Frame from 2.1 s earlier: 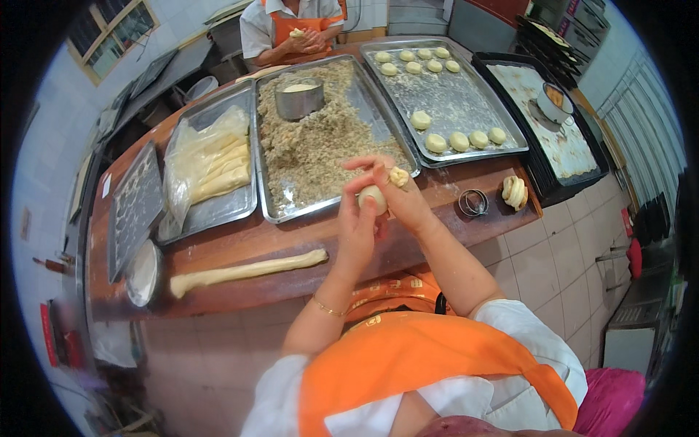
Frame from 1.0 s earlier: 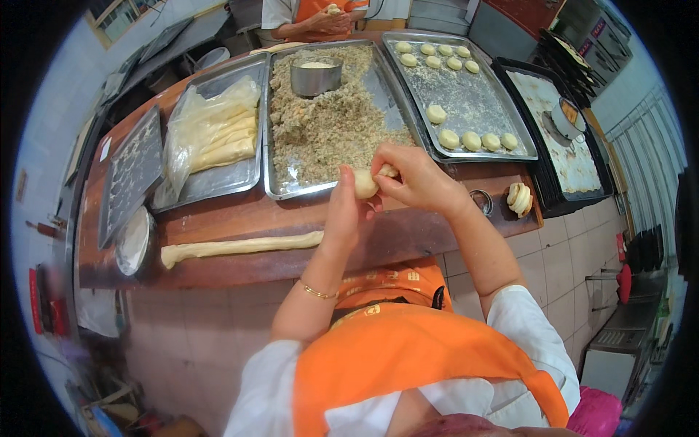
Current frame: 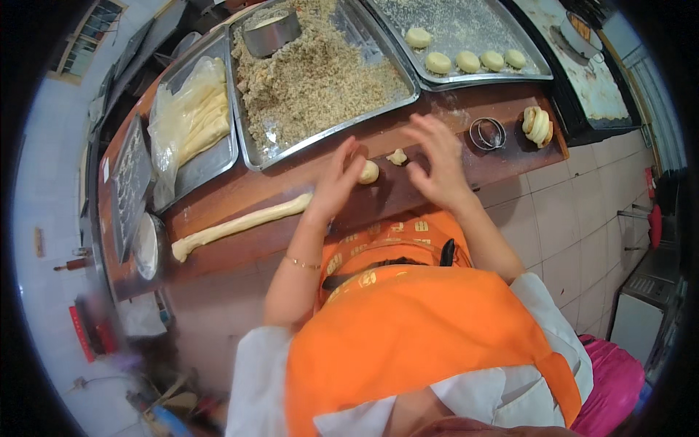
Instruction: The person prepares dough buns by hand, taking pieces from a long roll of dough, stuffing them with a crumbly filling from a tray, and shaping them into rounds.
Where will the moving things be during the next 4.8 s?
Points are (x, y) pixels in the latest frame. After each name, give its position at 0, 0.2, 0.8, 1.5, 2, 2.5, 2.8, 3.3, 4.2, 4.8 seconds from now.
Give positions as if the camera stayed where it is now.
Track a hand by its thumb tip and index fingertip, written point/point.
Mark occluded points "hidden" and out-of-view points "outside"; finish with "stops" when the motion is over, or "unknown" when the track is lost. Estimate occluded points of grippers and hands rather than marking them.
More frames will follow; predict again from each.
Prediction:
round stuffed dough bun: (368, 172) (367, 173) (363, 176) (354, 159) (405, 121) (451, 35) stops
long roll of dough: (240, 224) (240, 224) (240, 224) (240, 224) (240, 224) (240, 224) (240, 224) (240, 224) (240, 224) (224, 221)
left hand: (363, 160)/(356, 137) (389, 142)/(379, 115) (384, 142)/(382, 118) (353, 162)/(350, 149) (354, 164)/(370, 154) (310, 194)/(314, 186) (306, 186)/(312, 178) (280, 194)/(288, 186) (220, 237)/(219, 230) (187, 250)/(168, 233)
right hand: (417, 162)/(412, 134) (450, 155)/(451, 131) (466, 177)/(460, 165) (420, 182)/(407, 166) (405, 135)/(400, 100) (451, 46)/(443, 28) (462, 20)/(465, 9) (352, 148)/(351, 141) (375, 155)/(377, 155) (291, 211)/(272, 195)

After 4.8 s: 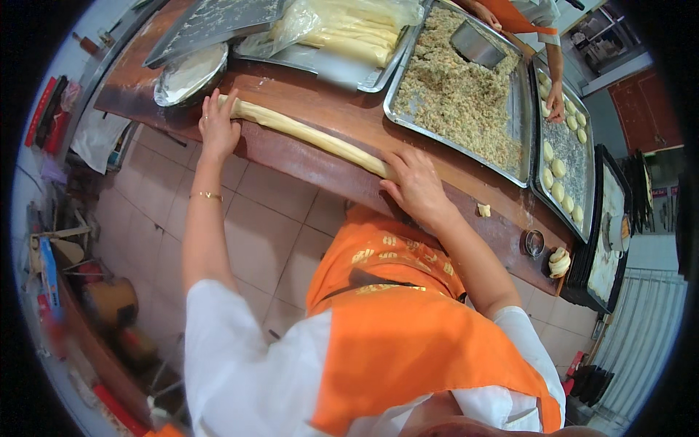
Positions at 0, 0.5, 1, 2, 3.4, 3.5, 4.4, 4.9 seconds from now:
long roll of dough: (308, 133) (292, 138) (346, 138) (386, 157) (384, 152) (384, 152) (383, 152) (376, 146)
dough portion / stuffed bun: hidden hidden hidden hidden (489, 214) (480, 210) (457, 206) (457, 206)
left hand: (233, 124)/(234, 92) (242, 114)/(237, 102) (250, 103)/(252, 89) (433, 192)/(439, 181) (473, 202)/(483, 197) (469, 196)/(479, 191) (422, 189)/(434, 173) (422, 182)/(435, 168)
right hand: (388, 181)/(389, 157) (363, 160)/(363, 156) (432, 188)/(436, 179) (444, 196)/(446, 184) (498, 218)/(497, 211) (493, 215)/(493, 208) (485, 216)/(485, 212) (433, 184)/(441, 162)

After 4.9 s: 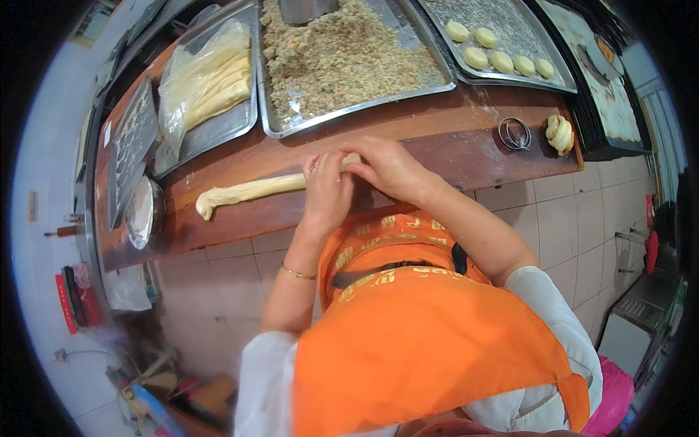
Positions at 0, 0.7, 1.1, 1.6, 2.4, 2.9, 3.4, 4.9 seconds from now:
dough portion / stuffed bun: (396, 165) (396, 165) (396, 165) (390, 163) (403, 171) (404, 172) (405, 162) (339, 185)
small torn bit of dough: hidden (371, 155) (400, 138) hidden hidden hidden hidden hidden
left hand: (346, 171)/(347, 151) (357, 158)/(355, 153) (357, 156)/(358, 146) (354, 164)/(367, 139) (431, 133)/(429, 104) (442, 136)/(442, 104) (399, 149)/(408, 132) (328, 178)/(339, 164)
right hand: (350, 169)/(344, 144) (368, 157)/(368, 149) (401, 139)/(394, 139) (396, 165)/(398, 158) (465, 141)/(460, 136) (466, 139)/(462, 133) (460, 158)/(455, 154) (347, 78)/(357, 70)

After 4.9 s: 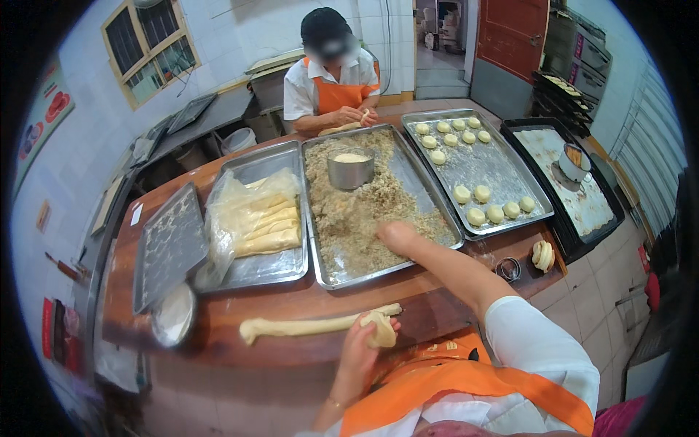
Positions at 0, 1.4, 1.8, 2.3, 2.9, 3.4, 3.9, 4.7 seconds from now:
dough portion / stuffed bun: (379, 329) (374, 329) (369, 303) (370, 270) (371, 230) (375, 215) (383, 218) (396, 224)
handful of crumbly filling: (381, 233) (402, 209) (403, 206) (391, 217) (374, 232) hidden hidden hidden
left hand: (372, 323)/(379, 312) (365, 320)/(372, 313) (366, 292)/(370, 287) (368, 222)/(380, 218) (364, 228)/(370, 225) (355, 213)/(368, 207) (365, 221)/(375, 218) (376, 212)/(388, 211)
right hand: (378, 237)/(385, 230) (410, 188)/(397, 196) (403, 197)/(399, 208) (383, 236)/(381, 222) (380, 239)/(379, 230) (379, 224)/(379, 221) (380, 216)/(378, 202) (390, 229)/(391, 204)

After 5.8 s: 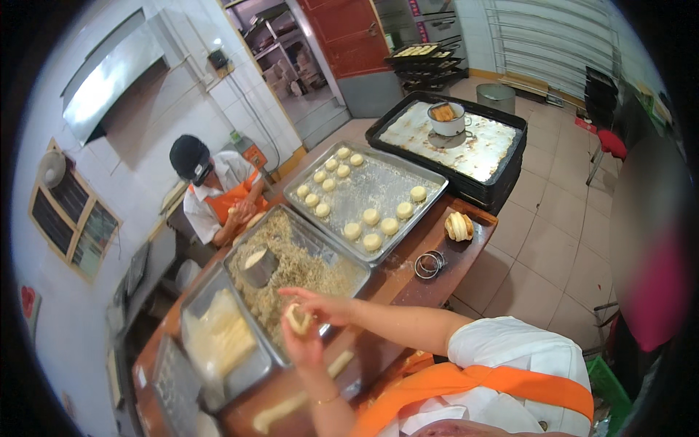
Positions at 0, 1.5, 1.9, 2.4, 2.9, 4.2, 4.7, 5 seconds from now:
dough portion / stuffed bun: (297, 318) (323, 311) (329, 312) (340, 315) (336, 313) (332, 317) (335, 313) (330, 317)
left hand: (282, 317)/(290, 305) (298, 320)/(314, 301) (301, 320)/(324, 305) (311, 320)/(333, 305) (317, 319)/(338, 306) (319, 320)/(322, 305) (322, 328)/(329, 307) (321, 321)/(329, 310)
right hand: (300, 315)/(282, 300) (301, 338)/(282, 311) (303, 338)/(291, 318) (304, 319)/(300, 327) (311, 306)/(300, 319) (321, 298)/(301, 324) (324, 287)/(307, 320) (311, 307)/(312, 313)

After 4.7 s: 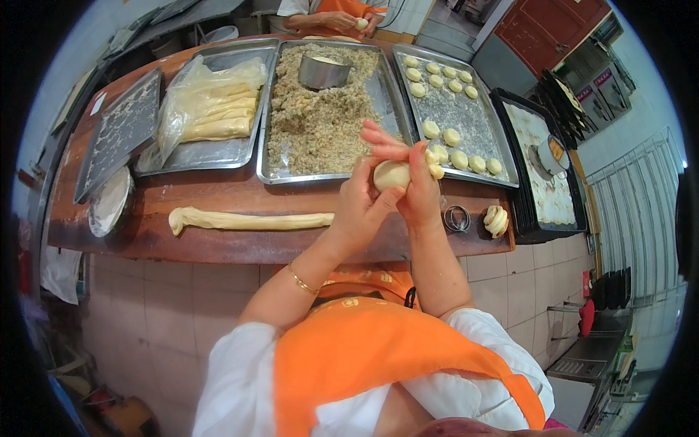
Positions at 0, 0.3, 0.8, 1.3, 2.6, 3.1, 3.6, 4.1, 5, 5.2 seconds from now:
dough portion / stuffed bun: (391, 176) (377, 174) (357, 166) (354, 170) hidden hidden (371, 220) (367, 227) (440, 167) (472, 143)
small dough scrap: (434, 165) (415, 165) (395, 163) (390, 173) (402, 224) stops
left hand: (386, 177)/(392, 166) (382, 171)/(387, 167) (337, 147)/(359, 148) (333, 150)/(359, 161) (400, 209)/(405, 183) (397, 210)/(406, 186) (373, 188)/(375, 186) (393, 207)/(397, 188) (379, 203)/(384, 196) (359, 208)/(366, 205)
right hand: (428, 145)/(371, 156) (393, 147)/(373, 153) (383, 165)/(384, 160) (377, 176)/(378, 169) (438, 231)/(448, 213) (441, 238)/(449, 221) (437, 253)/(434, 248) (429, 254)/(425, 250) (433, 175)/(443, 151) (465, 148)/(471, 134)

